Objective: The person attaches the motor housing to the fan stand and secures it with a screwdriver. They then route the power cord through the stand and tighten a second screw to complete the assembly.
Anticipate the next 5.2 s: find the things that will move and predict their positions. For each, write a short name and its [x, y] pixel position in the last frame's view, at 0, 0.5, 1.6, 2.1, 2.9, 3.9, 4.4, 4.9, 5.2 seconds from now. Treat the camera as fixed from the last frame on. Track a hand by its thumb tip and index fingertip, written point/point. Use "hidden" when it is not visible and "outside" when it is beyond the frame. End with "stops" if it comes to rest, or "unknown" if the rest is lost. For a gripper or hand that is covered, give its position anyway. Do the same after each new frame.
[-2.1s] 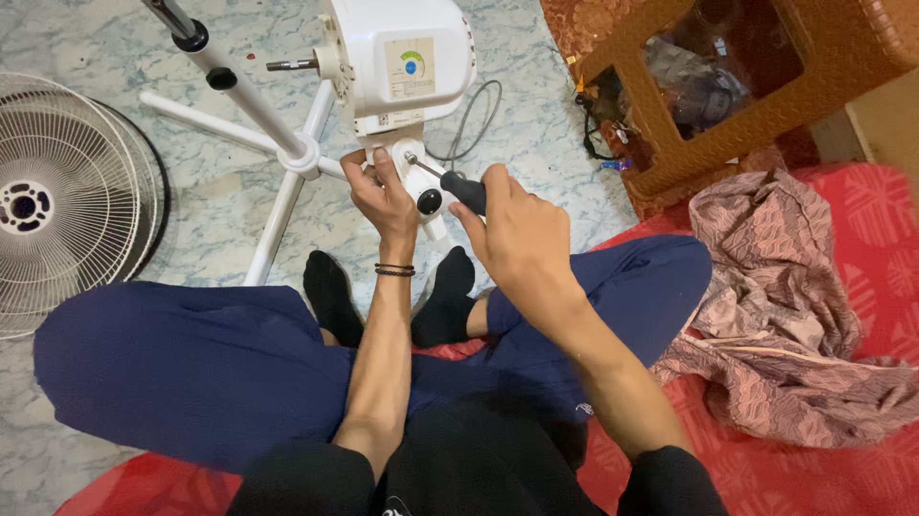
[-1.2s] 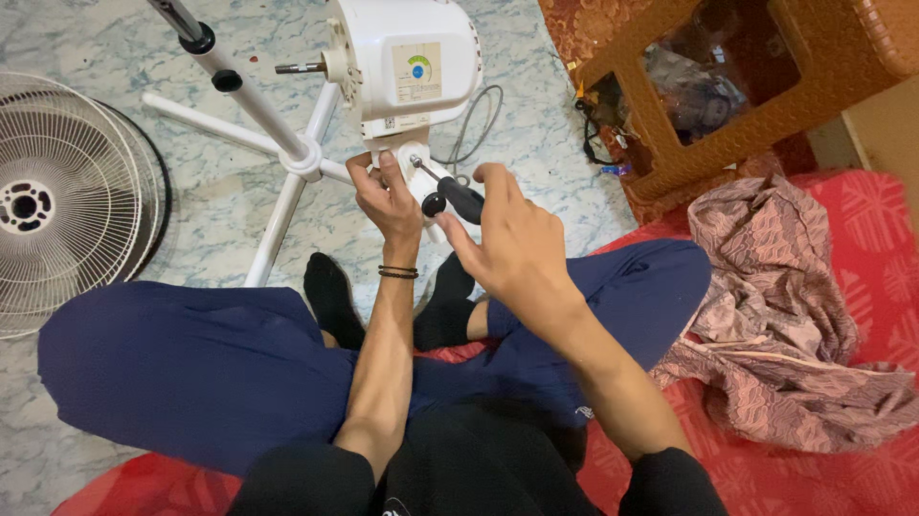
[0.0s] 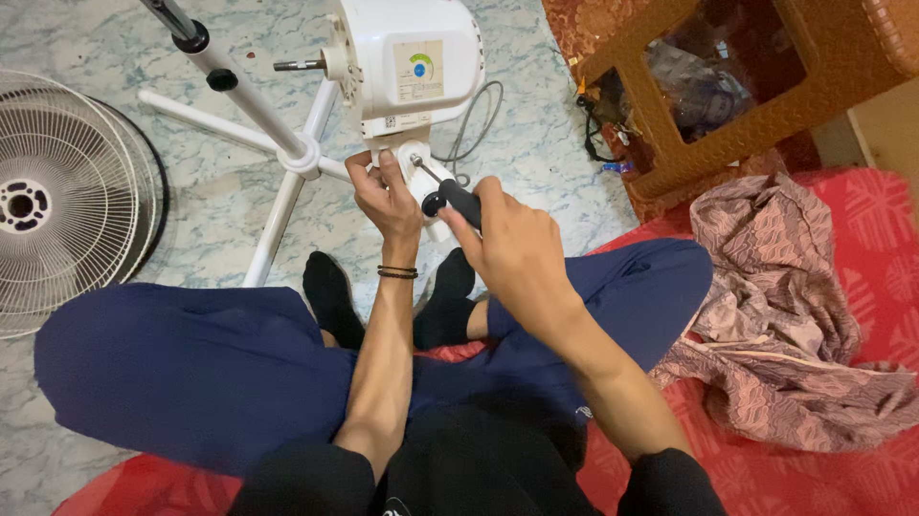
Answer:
black-handled screwdriver: [455, 193] [457, 195] [453, 195] [454, 191] [455, 191] [455, 195] [463, 191] [467, 186] [472, 185]
right hand: [442, 212]/[481, 203] [450, 215]/[480, 200] [452, 204]/[484, 212] [456, 218]/[483, 198] [447, 208]/[485, 199] [454, 223]/[479, 191] [448, 205]/[491, 183] [465, 184]/[500, 197] [484, 204]/[504, 177]

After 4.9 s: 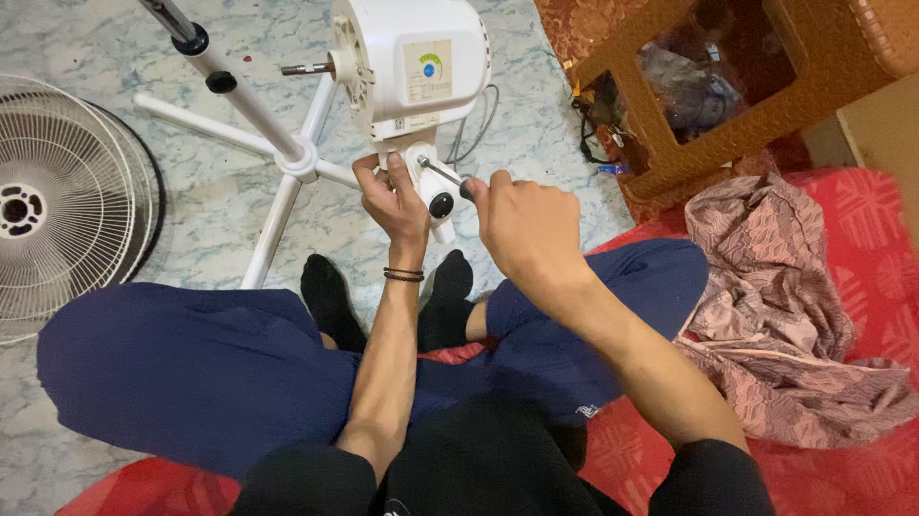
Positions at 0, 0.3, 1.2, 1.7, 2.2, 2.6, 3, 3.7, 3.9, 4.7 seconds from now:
black-handled screwdriver: [467, 188] [471, 186] [464, 193] [463, 193] [461, 198] [465, 194] [470, 198] [478, 197] stops
right hand: [465, 185]/[499, 197] [483, 205]/[503, 178] [463, 216]/[489, 195] [462, 219]/[485, 193] [455, 217]/[487, 191] [464, 199]/[493, 208] [469, 214]/[492, 202] [475, 201]/[497, 205] [472, 201]/[493, 208] [476, 214]/[504, 205]

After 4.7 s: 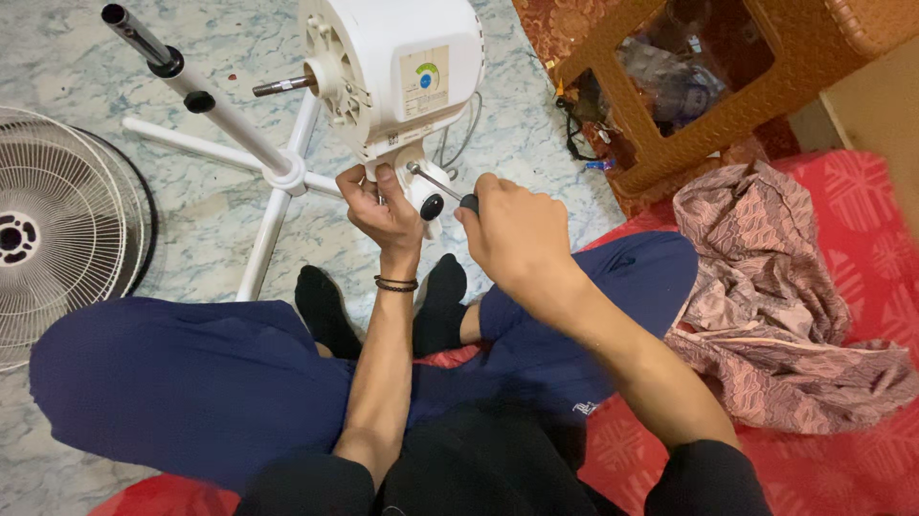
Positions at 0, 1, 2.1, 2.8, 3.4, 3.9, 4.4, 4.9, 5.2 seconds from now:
black-handled screwdriver: [468, 204] [467, 211] [472, 222] [475, 227] [473, 224] [481, 221] [516, 229] [531, 119] [492, 129]
left hand: [384, 169]/[370, 169] [386, 167]/[370, 168] [384, 168]/[370, 166] [390, 169]/[375, 168] [388, 166]/[373, 164] [394, 166]/[379, 167] [391, 166]/[377, 167] [392, 158]/[394, 161] [389, 159]/[401, 159]
right hand: [463, 215]/[490, 206] [456, 224]/[472, 213] [467, 198]/[446, 215] [463, 213]/[451, 220] [470, 204]/[449, 219] [480, 194]/[455, 216] [495, 211]/[494, 227] [513, 108]/[513, 101] [488, 136]/[469, 93]

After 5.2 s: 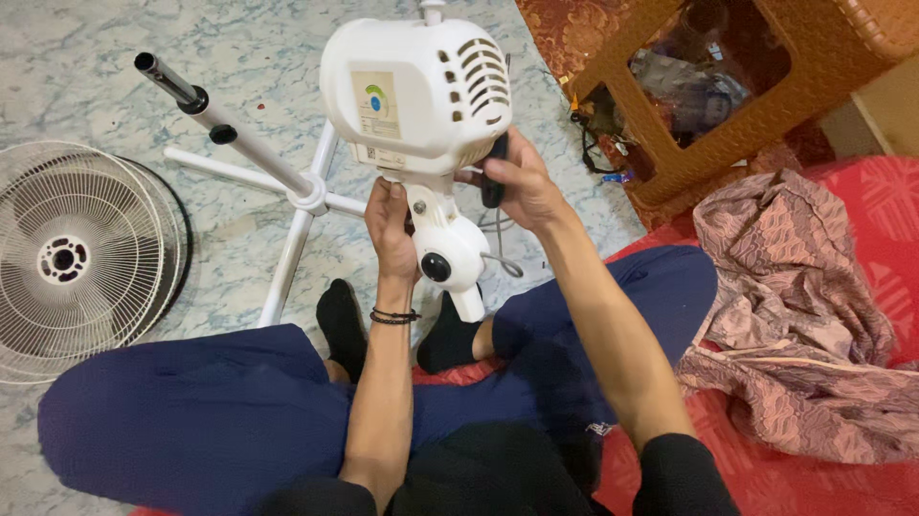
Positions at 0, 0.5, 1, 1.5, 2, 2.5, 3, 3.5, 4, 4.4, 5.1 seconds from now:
white fan motor housing: [416, 115] [428, 127] [455, 129] [471, 127] [462, 129] [466, 124] [455, 124] [477, 129] [534, 132] [571, 130] [564, 110]
black-handled screwdriver: [497, 155] [485, 181] [476, 199] [493, 198] [517, 167] [540, 154] [546, 148] [555, 158] [593, 169] [639, 160] [597, 169]
left hand: [397, 187]/[409, 185] [404, 189]/[418, 170] [419, 197]/[447, 197] [434, 201]/[459, 204] [389, 199]/[427, 200] [462, 276]/[449, 200] [456, 279]/[459, 210] [474, 267]/[466, 200] [508, 199]/[512, 180] [593, 191]/[579, 188] [572, 158]/[574, 151]
right hand: [491, 163]/[474, 119] [492, 155]/[445, 138] [478, 157]/[453, 151] [479, 175]/[470, 132] [479, 174]/[482, 136] [481, 168]/[514, 112] [471, 165]/[514, 113] [496, 171]/[530, 119] [567, 174]/[566, 133] [601, 165]/[612, 131] [600, 162]/[588, 166]

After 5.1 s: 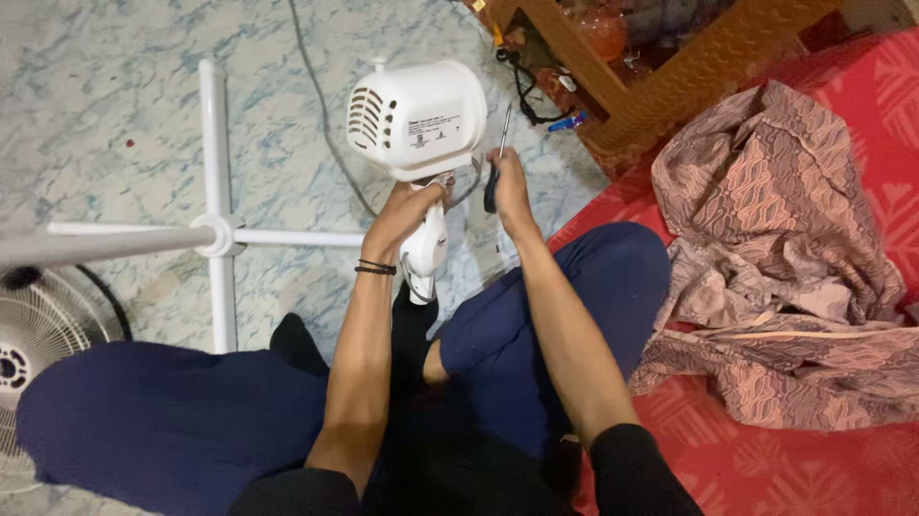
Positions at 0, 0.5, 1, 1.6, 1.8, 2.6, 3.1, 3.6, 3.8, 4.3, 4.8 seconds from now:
white fan motor housing: [416, 135] [436, 119] [451, 102] outside outside outside [357, 69] [268, 208] [225, 257] [189, 305] [226, 283]
black-handled screwdriver: [495, 169] [496, 183] [480, 198] stops
small metal nut: hidden hidden hidden hidden hidden hidden hidden [376, 303] [353, 335] [339, 380] [325, 389]
left hand: [441, 192]/[446, 176] [458, 170]/[467, 163] [476, 153]/[483, 147] [494, 62]/[505, 44] [494, 45]/[501, 38] [482, 83]/[490, 62] [430, 171]/[452, 129] [355, 287]/[380, 239] [318, 329]/[348, 281] [298, 374]/[325, 330] [323, 358]/[344, 318]
right hand: [500, 156]/[490, 160] [488, 182]/[503, 179] [505, 159]/[513, 152] outside outside outside outside [380, 310]/[384, 286] [359, 346]/[363, 325] [346, 377]/[341, 372] [331, 383]/[329, 375]

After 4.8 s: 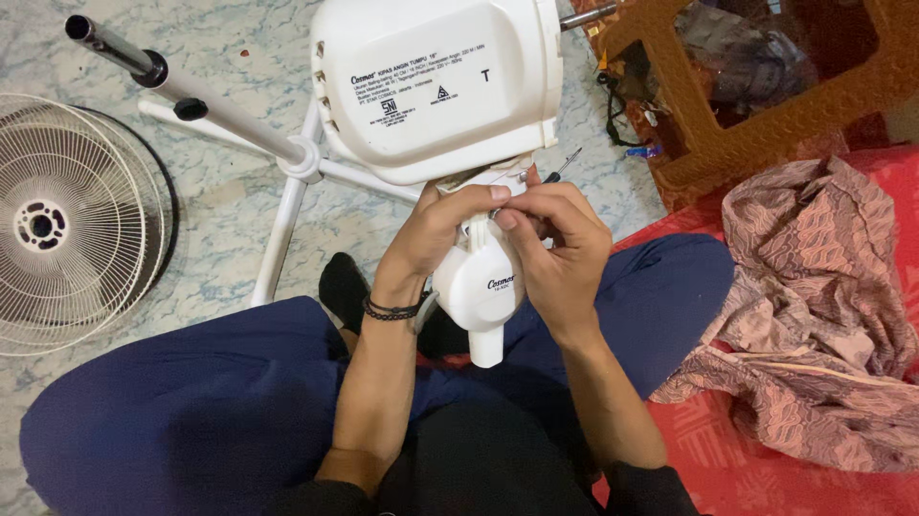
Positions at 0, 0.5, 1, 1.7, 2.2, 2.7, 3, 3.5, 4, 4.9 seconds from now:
white fan motor housing: [439, 100] [439, 102] [438, 103] [418, 107] [429, 107] [440, 107] [485, 78] [525, 60] [536, 59] [530, 46]
left hand: [494, 193]/[512, 171] [499, 195]/[523, 170] [497, 196]/[524, 174] [496, 161]/[504, 151] [512, 175]/[514, 178] [505, 209]/[506, 186] [465, 204]/[440, 122] [469, 183]/[431, 116] [497, 215]/[469, 143] [503, 208]/[472, 170]
right hand: [502, 212]/[508, 200] [511, 218]/[513, 200] [505, 226]/[513, 206] [453, 271]/[498, 197] [475, 230]/[509, 172] [488, 196]/[511, 161] [489, 188]/[501, 152] [497, 197]/[491, 166] [509, 196]/[492, 159] [504, 187]/[503, 114]

